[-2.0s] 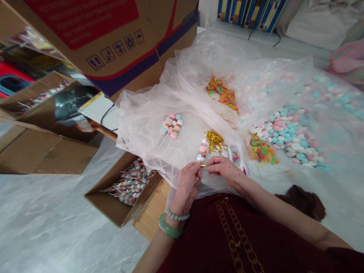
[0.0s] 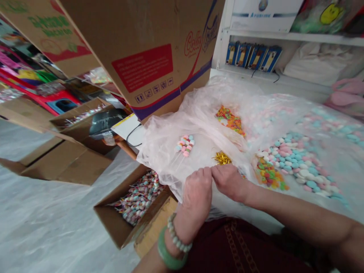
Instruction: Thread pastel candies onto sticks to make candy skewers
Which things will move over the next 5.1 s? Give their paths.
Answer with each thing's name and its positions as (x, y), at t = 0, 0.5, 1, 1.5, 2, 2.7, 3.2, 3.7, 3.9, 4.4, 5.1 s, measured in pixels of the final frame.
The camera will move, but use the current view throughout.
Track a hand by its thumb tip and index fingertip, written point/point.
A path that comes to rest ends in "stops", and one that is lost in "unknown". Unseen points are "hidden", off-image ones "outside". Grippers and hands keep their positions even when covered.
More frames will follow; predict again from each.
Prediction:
pastel candy skewer: (215, 202) (195, 209) (179, 213) hidden hidden hidden hidden hidden hidden hidden hidden
clear printed candy wrapper: (214, 201) (195, 207) (181, 213) hidden hidden hidden hidden hidden hidden hidden hidden
pastel candy skewer: (189, 147) (189, 147) (189, 147) (189, 147) (208, 151) (261, 164) (230, 157) (212, 162) (216, 157) (216, 171) (212, 176)
clear printed candy wrapper: hidden hidden hidden hidden hidden (241, 176) (229, 177) (207, 169) (208, 168) (193, 168) (197, 170)
left hand: (204, 181)/(211, 182) (193, 188)/(205, 205) (175, 216)/(180, 208) (162, 173)/(159, 169) (193, 175)/(194, 174) (241, 183)/(237, 190) (234, 181)/(230, 180) (214, 167)/(212, 168) (212, 165)/(212, 167) (187, 164)/(189, 165) (196, 162)/(198, 165)
right hand: (212, 178)/(211, 183) (199, 196)/(201, 199) (201, 208)/(203, 211) (186, 167)/(185, 169) (220, 166)/(218, 163) (271, 183)/(272, 184) (231, 175)/(231, 177) (219, 175)/(218, 177) (218, 175)/(219, 178) (229, 181)/(224, 183) (226, 187)/(223, 190)

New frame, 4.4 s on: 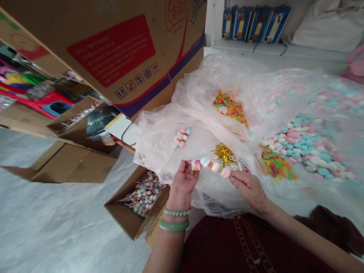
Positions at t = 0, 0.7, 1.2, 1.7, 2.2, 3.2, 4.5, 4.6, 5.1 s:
pastel candy skewer: (215, 167) (212, 174) (208, 174) (209, 170) (205, 169) (203, 164) (190, 175) (191, 178) (221, 171)
clear printed candy wrapper: (192, 165) (195, 168) (196, 166) (197, 163) (196, 162) (199, 162) (191, 171) (193, 173) (217, 169)
left hand: (185, 161)/(186, 163) (192, 160)/(195, 163) (197, 161)/(197, 163) (200, 161)/(200, 161) (199, 162)/(200, 163) (204, 163)/(206, 164) (208, 171)/(211, 172) (209, 174)/(214, 171) (220, 183)/(221, 191)
right hand: (231, 178)/(225, 179) (227, 182)/(225, 185) (224, 186)/(225, 192) (222, 185)/(223, 188) (218, 185)/(218, 188) (215, 179)/(217, 183) (211, 179)/(209, 186) (207, 181)/(208, 188) (211, 177)/(213, 174)

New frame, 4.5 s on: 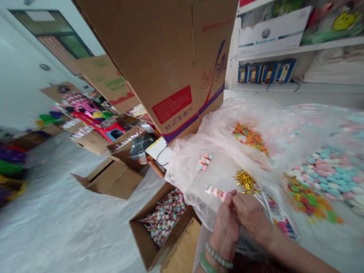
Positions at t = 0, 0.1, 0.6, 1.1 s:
pastel candy skewer: (218, 193) (220, 196) (243, 193) (229, 188)
clear printed candy wrapper: (217, 193) (219, 195) (243, 193) (229, 189)
left hand: (234, 194)/(236, 196) (235, 197)/(239, 196) (246, 209)/(247, 219) (229, 199)/(228, 205)
right hand: (237, 204)/(235, 211) (233, 206)/(234, 213) (237, 200)/(238, 198) (254, 196)/(252, 200)

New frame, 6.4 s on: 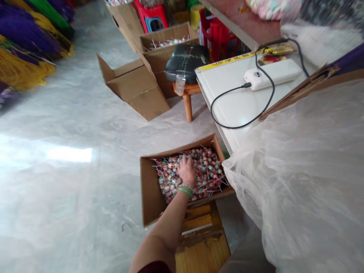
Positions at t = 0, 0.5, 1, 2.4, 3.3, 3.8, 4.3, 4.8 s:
pastel candy skewer: hidden hidden hidden (357, 192) (357, 192) outside outside outside

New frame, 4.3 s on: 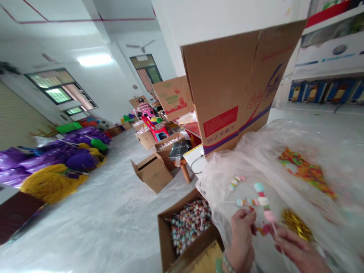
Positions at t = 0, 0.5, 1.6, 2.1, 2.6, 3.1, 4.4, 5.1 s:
pastel candy skewer: (265, 201) (275, 210) (267, 229) (266, 228) (266, 226) (268, 226) (254, 217) (253, 218)
clear printed candy wrapper: (259, 227) (239, 202) (240, 205) (238, 206) (239, 203) (241, 201) (246, 200) (246, 207)
left hand: (256, 211)/(254, 219) (238, 198)/(239, 201) (238, 202)/(238, 202) (235, 203)/(236, 204) (235, 200)/(237, 201) (241, 200)/(242, 200) (250, 203)/(251, 199) (242, 197)/(247, 200)

